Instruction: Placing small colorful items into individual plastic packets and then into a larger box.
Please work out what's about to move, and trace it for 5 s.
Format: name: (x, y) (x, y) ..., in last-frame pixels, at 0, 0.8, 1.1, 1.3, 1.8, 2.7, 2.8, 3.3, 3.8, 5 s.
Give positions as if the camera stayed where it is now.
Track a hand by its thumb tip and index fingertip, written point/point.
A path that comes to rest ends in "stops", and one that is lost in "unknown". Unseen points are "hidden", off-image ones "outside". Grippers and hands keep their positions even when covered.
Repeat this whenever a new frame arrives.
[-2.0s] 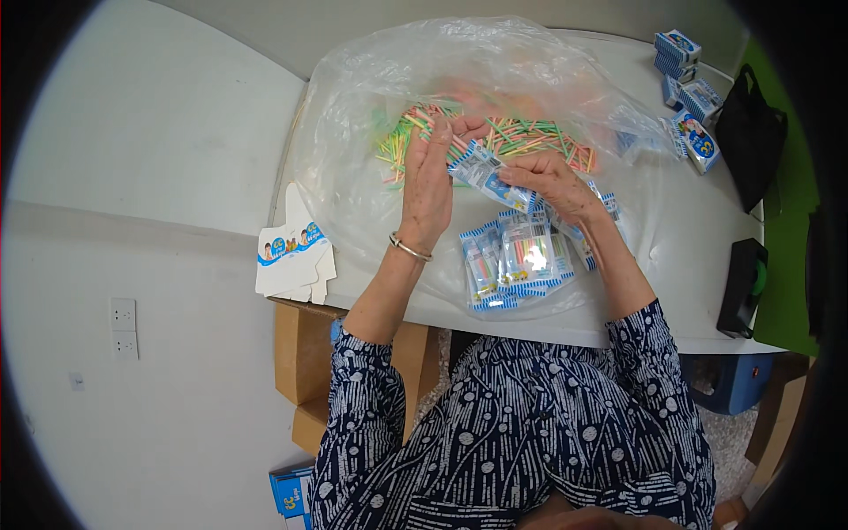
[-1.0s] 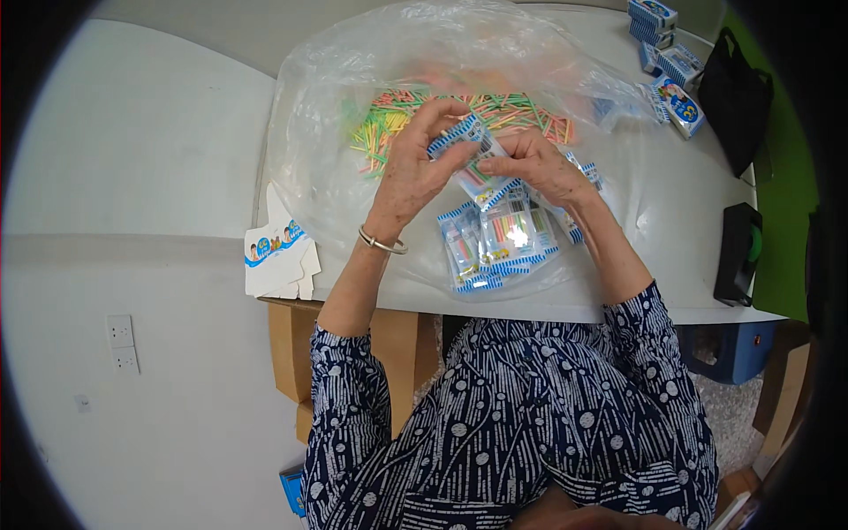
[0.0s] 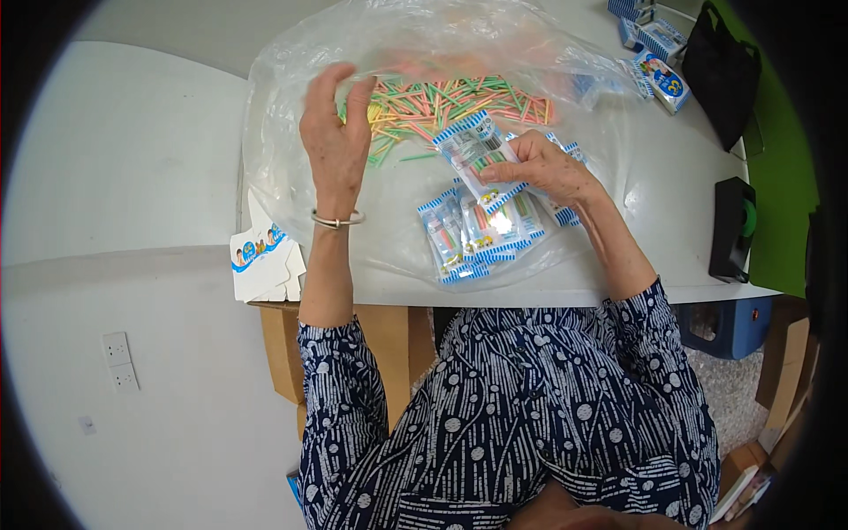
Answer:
blue-striped plastic packet: (480, 162) (492, 207) (487, 220) stops
blue-striped plastic packet: hidden (534, 163) (537, 155) (529, 155) (489, 174) (480, 146) (479, 143) (485, 144) (478, 144) (401, 86)
bunch of pink and green sticks: (488, 166) (491, 211) (490, 218) stops
left hand: (375, 86)/(365, 75) (486, 200)/(472, 167) (499, 167)/(484, 134) (511, 155)/(503, 141) (461, 151)/(461, 145) (378, 118)/(353, 113) (374, 119)/(350, 114) (369, 125)/(345, 126) (352, 125)/(342, 122) (360, 97)/(370, 97)
right hand: (483, 179)/(492, 185) (550, 173)/(559, 151) (553, 164)/(561, 148) (543, 163)/(550, 144) (500, 166)/(514, 165) (502, 148)/(511, 154) (503, 146)/(510, 153) (506, 146)/(514, 155) (502, 147)/(506, 154) (400, 91)/(392, 90)

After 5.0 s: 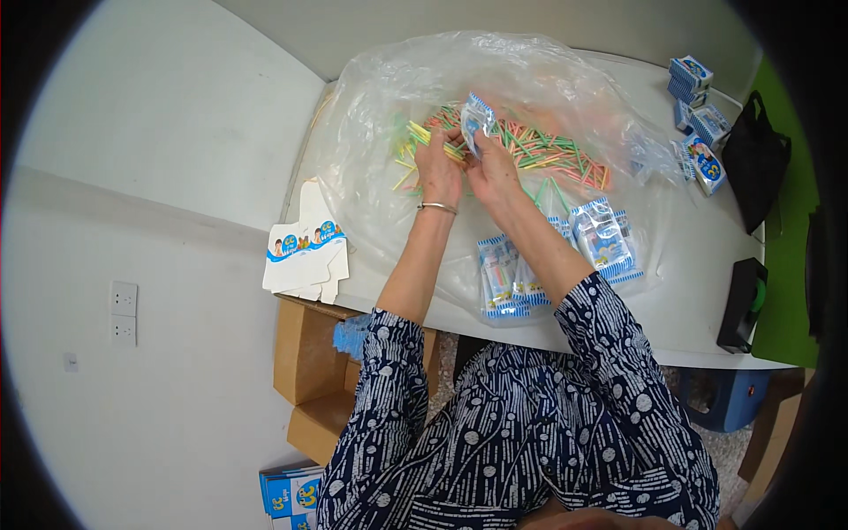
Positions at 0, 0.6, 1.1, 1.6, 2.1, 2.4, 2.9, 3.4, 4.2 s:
blue-striped plastic packet: (477, 125) (491, 154) (501, 167) (502, 170) (508, 185) (510, 188) (515, 183) (491, 161) (512, 179)
bunch of yellow and green sticks: (435, 142) (414, 129) (440, 127) (440, 124) (433, 131) (448, 135) (459, 134) (494, 166) (517, 185)
left hand: (441, 126)/(450, 128) (412, 111)/(426, 115) (440, 106)/(459, 115) (450, 114)/(465, 121) (429, 107)/(450, 113) (448, 111)/(468, 118) (479, 134)/(498, 131) (480, 138)/(473, 112) (517, 175)/(501, 133)
right hand: (477, 129)/(469, 126) (501, 156)/(502, 163) (513, 173)/(509, 179) (507, 168)/(501, 168) (515, 181)/(511, 190) (518, 186)/(509, 194) (521, 181)/(511, 189) (503, 156)/(488, 160) (517, 198)/(520, 199)

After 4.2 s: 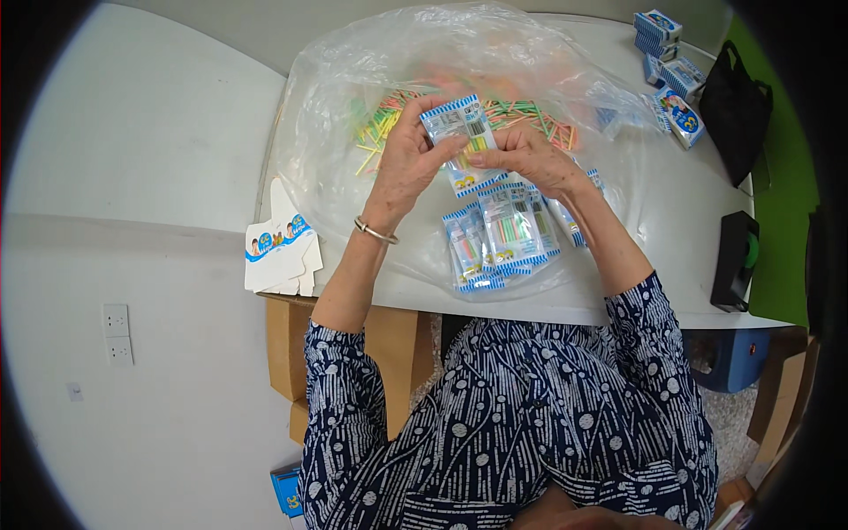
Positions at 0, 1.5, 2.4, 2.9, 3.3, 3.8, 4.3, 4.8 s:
blue-striped plastic packet: (464, 146) (500, 230) (517, 248) (521, 270) (526, 278) hidden hidden hidden
stack of filled packets: (500, 238) (490, 237) (508, 239) (508, 250) (512, 258) (508, 213) (501, 215) (507, 204)
bunch of yellow and green sticks: (470, 151) (502, 236) (518, 260) (521, 284) (523, 288) hidden hidden hidden
left hand: (467, 139)/(449, 102) (465, 249)/(439, 224) (509, 253)/(487, 220) (503, 270)/(472, 216) (499, 269)/(485, 231) (519, 256)/(484, 173) (527, 261)/(486, 178) (522, 239)/(484, 177)
right hand: (471, 164)/(476, 167) (524, 225)/(544, 230) (524, 241)/(535, 204) (520, 259)/(535, 200) (524, 257)/(535, 205) (501, 233)/(523, 162) (514, 235)/(518, 164) (540, 227)/(539, 164)

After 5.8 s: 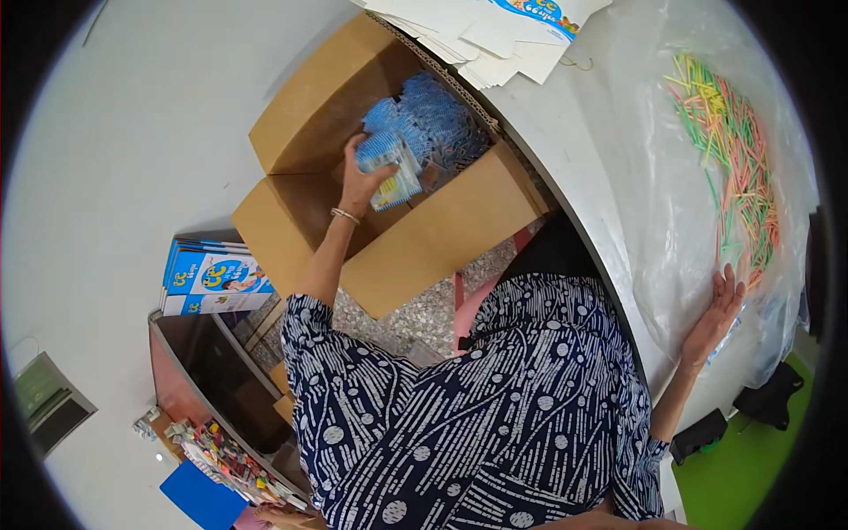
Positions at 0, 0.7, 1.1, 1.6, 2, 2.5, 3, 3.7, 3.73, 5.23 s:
stack of filled packets: (390, 166) (424, 162) (420, 162) hidden hidden hidden hidden hidden hidden hidden
blue-striped plastic packet: hidden hidden hidden hidden (719, 313) (731, 323) (733, 319) (722, 307) (722, 306) (807, 217)
left hand: (396, 168)/(366, 135) (435, 171)/(404, 143) (426, 180)/(402, 140) (397, 170)/(392, 148) (405, 139)/(385, 106) (697, 221)/(728, 195) (725, 284)/(731, 277) (719, 264)/(721, 258) (718, 264)/(718, 257) (689, 55)/(658, 30)
right hand: (725, 316)/(742, 276) (718, 311)/(739, 277) (714, 305)/(736, 271) (707, 301)/(743, 284) (713, 319)/(724, 321) (727, 327)/(735, 327) (722, 311)/(724, 310) (721, 294)/(714, 297) (720, 294)/(713, 298) (802, 204)/(791, 205)

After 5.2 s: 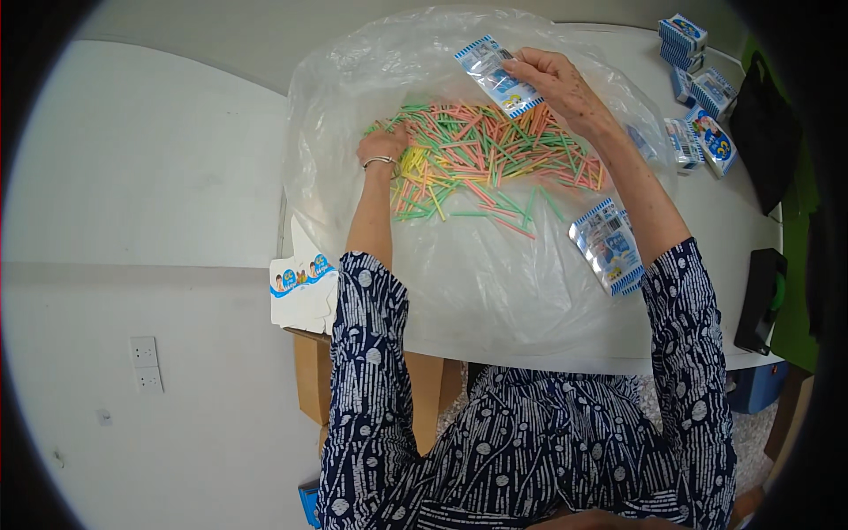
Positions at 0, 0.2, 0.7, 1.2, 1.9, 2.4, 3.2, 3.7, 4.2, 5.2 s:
blue-striped plastic packet: (500, 77) (500, 81) (486, 149) (483, 116) (459, 116) (500, 114) (493, 119) (485, 130) (507, 204) (513, 211)
bunch of pink and green sticks: hidden hidden (400, 138) (475, 178) (482, 181) (464, 146) (458, 135) (404, 121) (436, 127) (513, 216)
left hand: (404, 125)/(385, 139) (404, 131)/(392, 139) (410, 146)/(400, 150) (484, 174)/(493, 168) (493, 171)/(501, 171) (460, 120)/(476, 118) (477, 126)/(474, 124) (402, 103)/(417, 101) (423, 96)/(456, 106) (482, 180)/(482, 156)
right hand: (504, 67)/(510, 84) (501, 71)/(508, 90) (497, 136)/(506, 154) (493, 112)/(483, 118) (464, 113)/(458, 117) (498, 117)/(483, 117) (496, 117)/(484, 114) (498, 124)/(498, 129) (514, 192)/(515, 209) (521, 200)/(512, 200)

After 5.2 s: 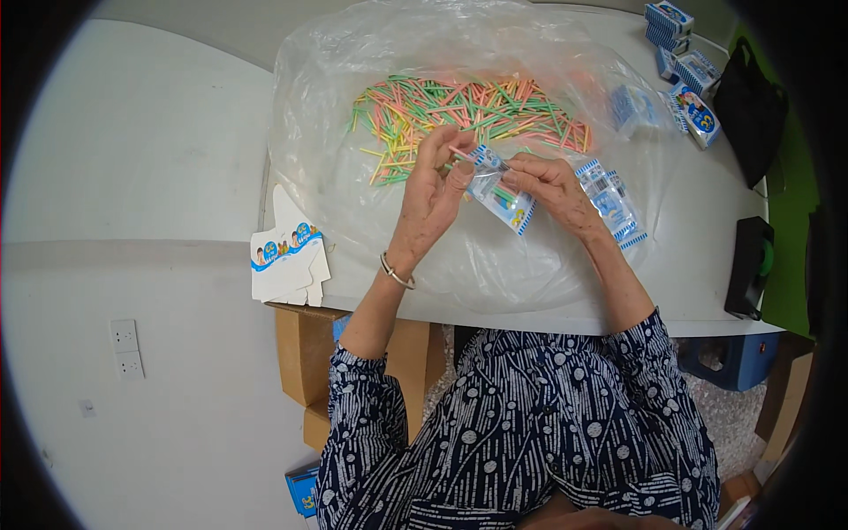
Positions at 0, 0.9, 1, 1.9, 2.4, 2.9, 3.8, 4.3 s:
blue-striped plastic packet: (501, 189) (490, 203) (492, 205) (450, 249) (439, 244) stops
blue-striped plastic packet: (608, 203) (608, 203) (608, 203) (587, 201) (591, 194) (549, 211) (467, 264) (459, 290)
bunch of pink and green sticks: (501, 195) (496, 209) (496, 211) (448, 251) hidden hidden hidden (443, 254)
left hand: (473, 162)/(471, 138) (490, 189)/(489, 152) (491, 189)/(490, 152) (440, 229)/(439, 201) (566, 191)/(559, 160) (533, 196)/(531, 187) (394, 171)/(379, 142) (397, 147)/(385, 141)
right hand: (508, 179)/(499, 179) (494, 225)/(497, 221) (493, 227)/(499, 222) (586, 196)/(602, 177) (601, 192)/(612, 179) (561, 213)/(564, 209) (480, 254)/(479, 246) (467, 282)/(462, 273)

